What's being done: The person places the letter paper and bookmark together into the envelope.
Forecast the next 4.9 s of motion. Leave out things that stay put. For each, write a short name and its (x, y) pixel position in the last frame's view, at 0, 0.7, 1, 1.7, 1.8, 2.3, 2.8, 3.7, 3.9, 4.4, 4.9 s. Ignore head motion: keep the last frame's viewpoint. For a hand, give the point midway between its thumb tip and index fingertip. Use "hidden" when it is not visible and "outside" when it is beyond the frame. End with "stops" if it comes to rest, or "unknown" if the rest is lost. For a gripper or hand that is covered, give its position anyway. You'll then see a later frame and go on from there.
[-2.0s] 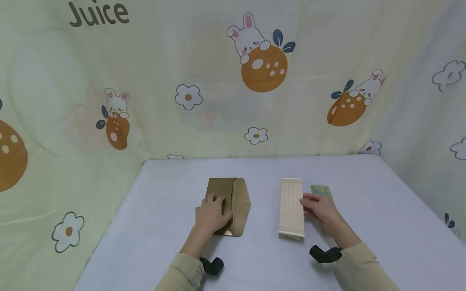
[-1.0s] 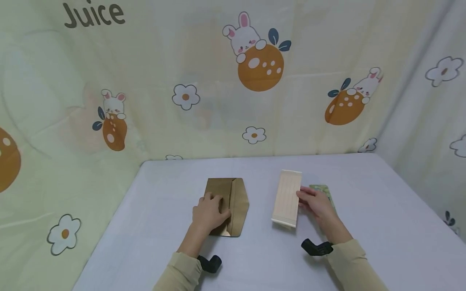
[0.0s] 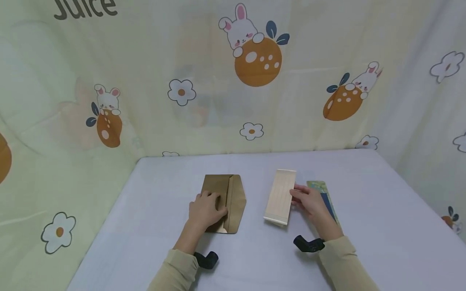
cream folded letter paper: (280, 197) (269, 198) (264, 198) (258, 202) (258, 202) (254, 204) (251, 207) (248, 207) (247, 207) (247, 207) (242, 207)
right hand: (297, 187) (287, 190) (283, 189) (275, 192) (275, 193) (271, 195) (273, 196) (254, 213) stops

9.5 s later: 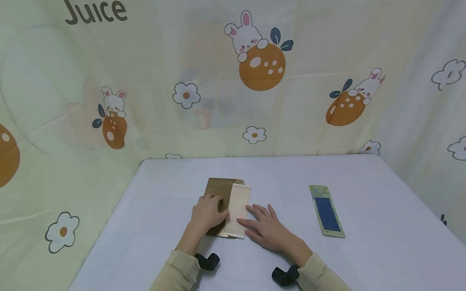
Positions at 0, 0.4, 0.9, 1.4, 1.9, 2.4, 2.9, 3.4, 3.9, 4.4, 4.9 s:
right hand: (249, 223) (250, 221) (250, 221) (250, 222) (250, 219) (249, 220) (248, 221) (247, 219) (248, 219) (247, 218) (256, 208)

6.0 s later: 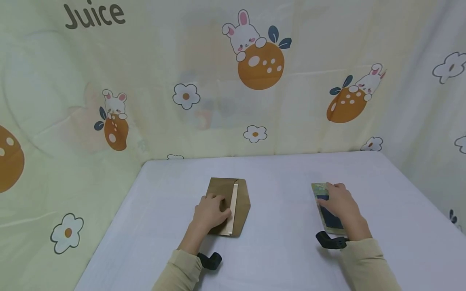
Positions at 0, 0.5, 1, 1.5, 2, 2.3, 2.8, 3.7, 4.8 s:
green and blue bookmark: (328, 209) (328, 209) (328, 209) (327, 209) (325, 209) (324, 209) (321, 210) (314, 210) (305, 211)
right hand: (327, 191) (335, 198) (333, 198) (332, 200) (331, 200) (331, 199) (328, 197) (324, 197) (316, 196)

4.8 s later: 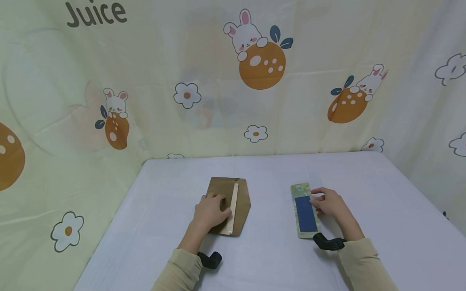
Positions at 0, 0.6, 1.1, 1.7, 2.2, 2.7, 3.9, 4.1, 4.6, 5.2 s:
green and blue bookmark: (305, 211) (300, 210) (297, 208) (292, 205) (287, 200) (280, 197) (262, 202) (260, 203) (256, 207) (252, 211)
right hand: (316, 196) (311, 195) (309, 193) (306, 190) (303, 186) (299, 184) (283, 191) (281, 192) (277, 196) (273, 199)

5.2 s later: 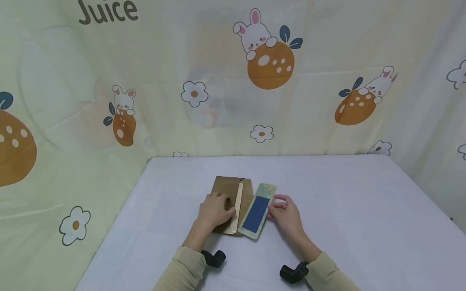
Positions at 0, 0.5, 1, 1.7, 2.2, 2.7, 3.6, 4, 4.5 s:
green and blue bookmark: (257, 211) (255, 213) (253, 213) (248, 211) (246, 209) stops
right hand: (278, 200) (274, 201) (271, 203) (266, 202) (261, 208) (262, 212) (257, 213) stops

